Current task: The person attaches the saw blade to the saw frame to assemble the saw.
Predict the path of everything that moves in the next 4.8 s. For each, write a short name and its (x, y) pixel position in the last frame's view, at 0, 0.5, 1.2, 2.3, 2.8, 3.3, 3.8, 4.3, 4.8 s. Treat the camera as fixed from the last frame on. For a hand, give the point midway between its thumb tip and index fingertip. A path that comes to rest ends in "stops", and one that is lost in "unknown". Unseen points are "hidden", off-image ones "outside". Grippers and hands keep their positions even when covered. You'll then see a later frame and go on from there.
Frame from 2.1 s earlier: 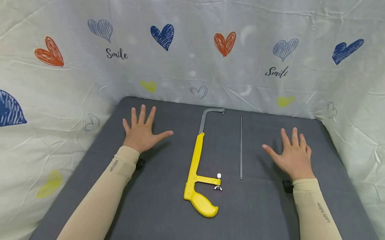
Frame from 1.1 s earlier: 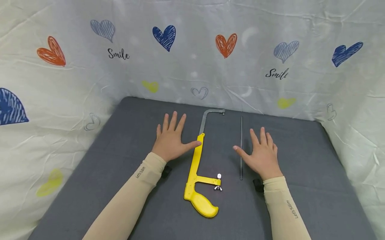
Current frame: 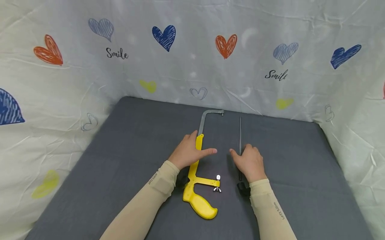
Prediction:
thin metal saw blade: (240, 148) (240, 148) (240, 148) (237, 147) (231, 146) (226, 146) (224, 144) stops
left hand: (194, 139) (191, 147) stops
right hand: (226, 148) (224, 155) (228, 158) (225, 152) (220, 151) (215, 151) (212, 151) stops

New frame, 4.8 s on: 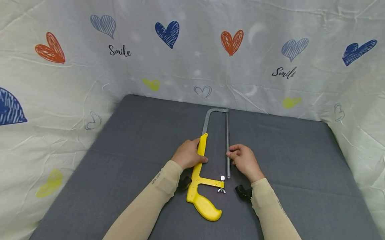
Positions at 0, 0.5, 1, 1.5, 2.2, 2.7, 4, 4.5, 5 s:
right hand: (216, 150) (215, 151) (214, 150) (214, 150) (213, 151) (213, 152) (209, 188) stops

